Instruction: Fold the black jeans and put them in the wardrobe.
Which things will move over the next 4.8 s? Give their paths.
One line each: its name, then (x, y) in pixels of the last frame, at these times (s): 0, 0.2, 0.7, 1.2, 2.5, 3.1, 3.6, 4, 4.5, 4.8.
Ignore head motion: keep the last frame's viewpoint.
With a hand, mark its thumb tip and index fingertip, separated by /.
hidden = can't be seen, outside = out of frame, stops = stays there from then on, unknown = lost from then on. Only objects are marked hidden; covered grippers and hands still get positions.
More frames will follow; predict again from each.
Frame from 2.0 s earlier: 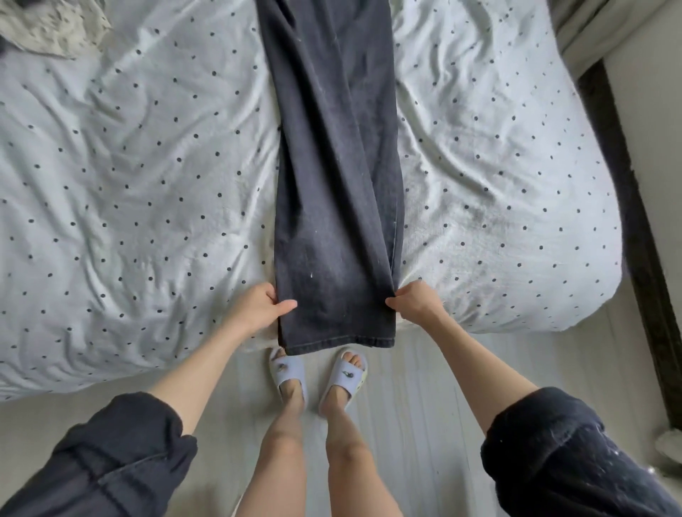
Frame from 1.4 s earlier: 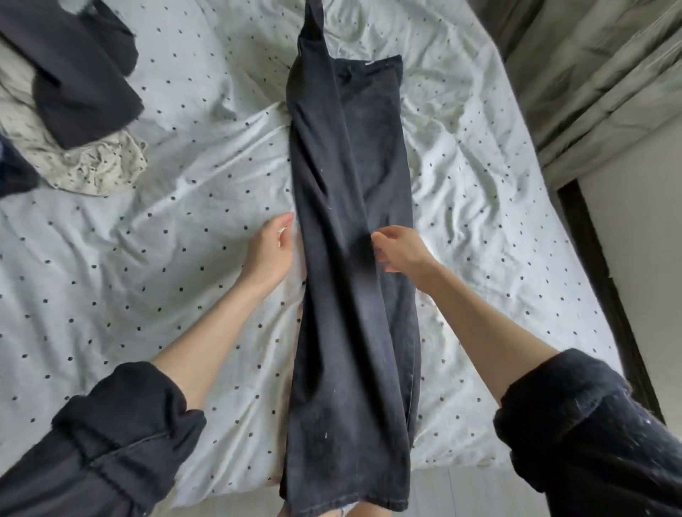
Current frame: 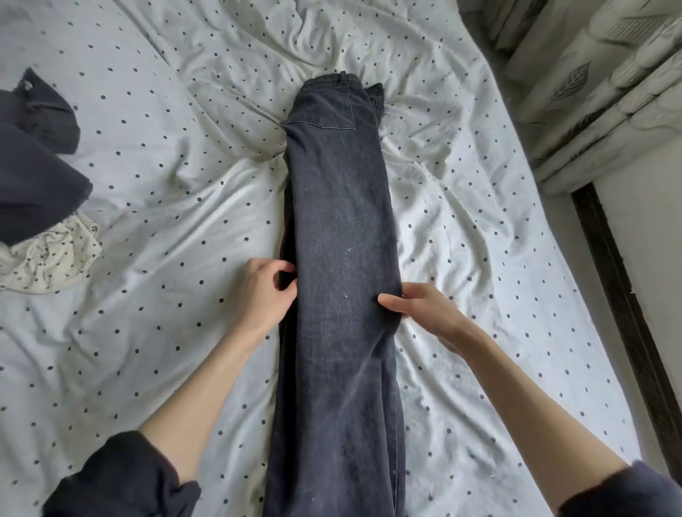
black jeans: (341, 282) (345, 298) (342, 311) (344, 343) (343, 281) (334, 253) (327, 209) (327, 216) (329, 218) (330, 210)
left hand: (298, 275)/(295, 268) (282, 276)/(285, 281) (291, 340)/(276, 355) (287, 388)/(278, 396) (297, 179)/(295, 184) (269, 153)/(274, 161) (286, 122)/(290, 123) (290, 126)/(291, 139) (294, 132)/(284, 121) (296, 119)/(286, 109)
right hand: (379, 298)/(374, 302) (391, 294)/(409, 315) (390, 398)/(415, 420) (395, 427)/(422, 454) (387, 176)/(383, 191) (384, 152)/(378, 160) (371, 90)/(374, 88) (371, 115)/(374, 121) (389, 86)/(390, 107) (358, 94)/(361, 100)

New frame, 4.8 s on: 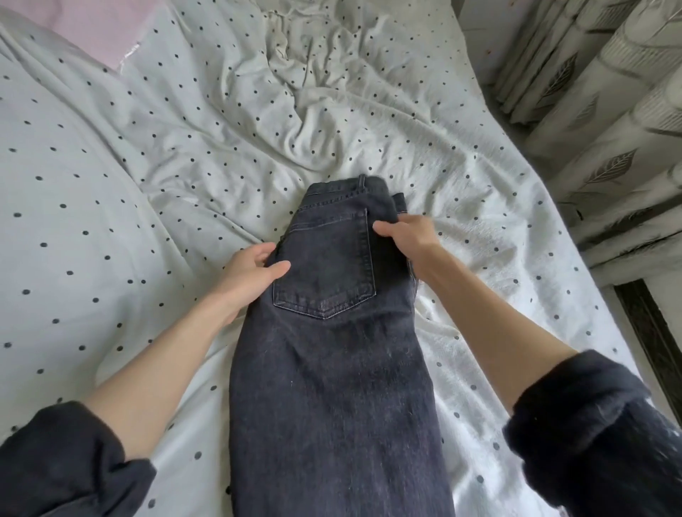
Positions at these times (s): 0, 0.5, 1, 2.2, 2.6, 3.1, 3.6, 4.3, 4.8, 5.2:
black jeans: (335, 394) (349, 470) outside outside outside outside outside outside hidden outside
left hand: (288, 260)/(275, 239) (332, 352)/(336, 310) outside outside outside outside outside outside unknown
right hand: (373, 226)/(376, 229) (398, 309)/(405, 341) outside outside outside outside outside outside unknown

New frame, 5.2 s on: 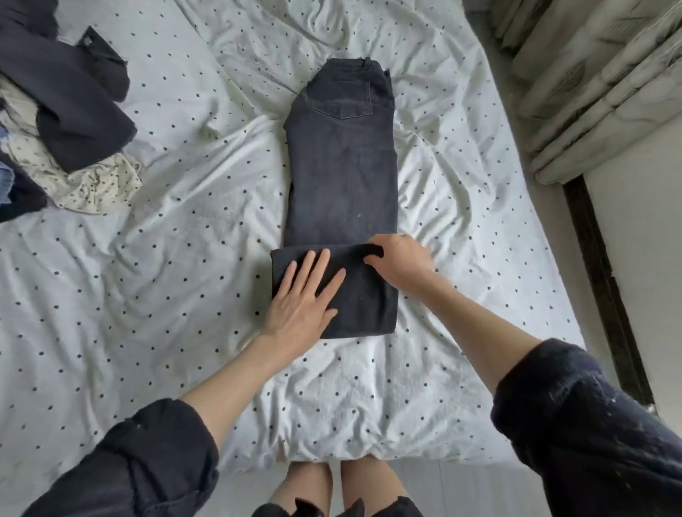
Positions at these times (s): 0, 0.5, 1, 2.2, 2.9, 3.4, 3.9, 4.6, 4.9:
black jeans: (342, 203) (343, 192) (343, 195) (344, 200) (340, 147) (343, 151) (354, 120) (363, 222) (366, 195)
left hand: (332, 302)/(339, 263) (322, 274)/(320, 247) (308, 265)/(309, 242) (288, 349)/(315, 324) (309, 168)/(315, 149) (303, 243)/(320, 202) (305, 179)/(326, 139) (317, 309)/(330, 321) (327, 249)/(353, 218)
right hand: (369, 254)/(366, 244) (368, 283)/(365, 251) (365, 291)/(370, 258) (381, 328)/(362, 301) (364, 200)/(368, 167) (379, 226)/(369, 197) (419, 190)/(404, 166) (410, 321)/(399, 308) (409, 238)/(410, 229)

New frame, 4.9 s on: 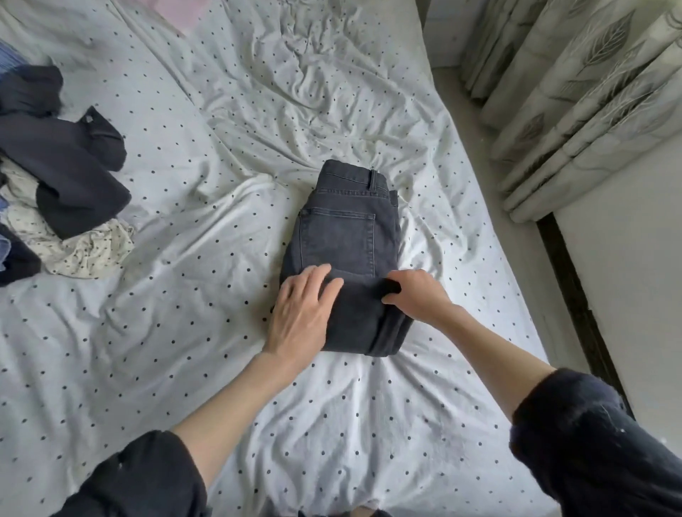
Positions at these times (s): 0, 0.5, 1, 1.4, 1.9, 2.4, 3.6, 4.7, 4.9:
black jeans: (343, 261) (340, 253) (337, 253) (339, 257) (351, 350) (362, 310) (348, 295) stops
left hand: (308, 314)/(331, 285) (329, 302)/(322, 264) (306, 318)/(322, 285) (295, 329)/(315, 296) (312, 408)/(339, 378) (309, 305)/(334, 288) (340, 291)/(343, 263) (310, 290)/(305, 293) (310, 289)/(309, 291)
right hand: (384, 297)/(385, 288) (347, 314)/(350, 281) (361, 328)/(351, 296) (362, 321)/(353, 307) (379, 411)/(360, 389) (386, 293)/(382, 277) (359, 298)/(361, 273) (397, 299)/(392, 309) (394, 295)/(391, 307)

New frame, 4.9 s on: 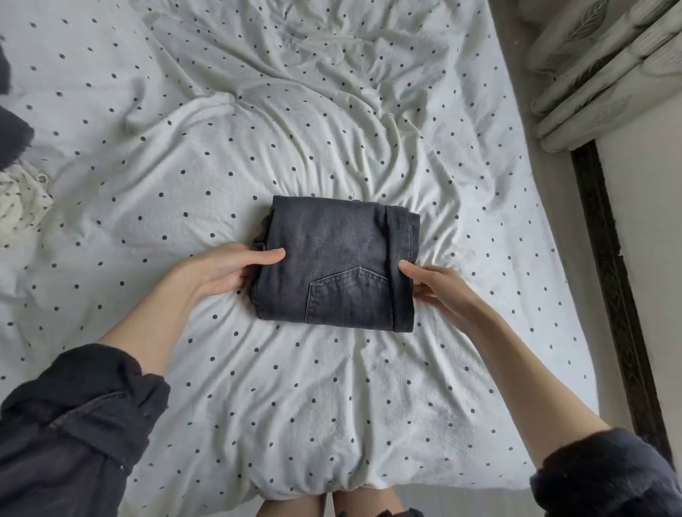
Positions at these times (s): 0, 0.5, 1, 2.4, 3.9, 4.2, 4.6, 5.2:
black jeans: (337, 263) (341, 284) (495, 486) hidden hidden hidden hidden hidden
left hand: (284, 258)/(287, 257) (277, 278)/(286, 274) (426, 500)/(411, 497) unknown
right hand: (397, 264)/(393, 276) (413, 304)/(409, 310) outside unknown

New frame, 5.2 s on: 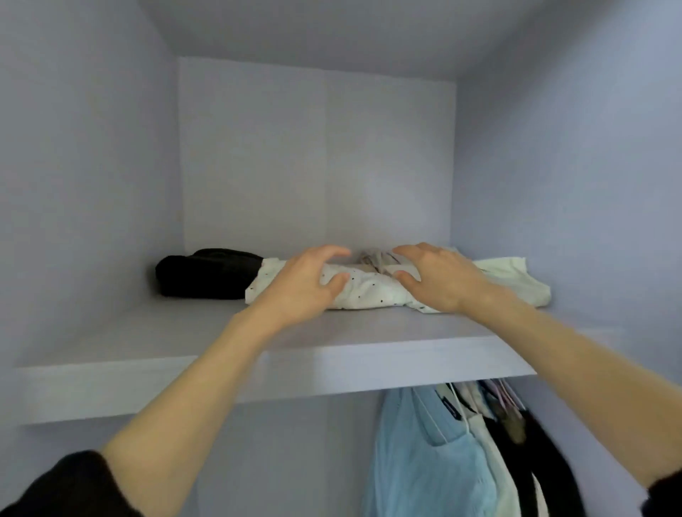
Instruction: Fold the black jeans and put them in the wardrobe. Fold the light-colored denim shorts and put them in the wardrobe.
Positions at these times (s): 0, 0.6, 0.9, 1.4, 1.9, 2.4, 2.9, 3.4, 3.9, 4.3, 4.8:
left hand: (348, 272)/(353, 250) outside unknown
right hand: (393, 269)/(391, 248) outside unknown

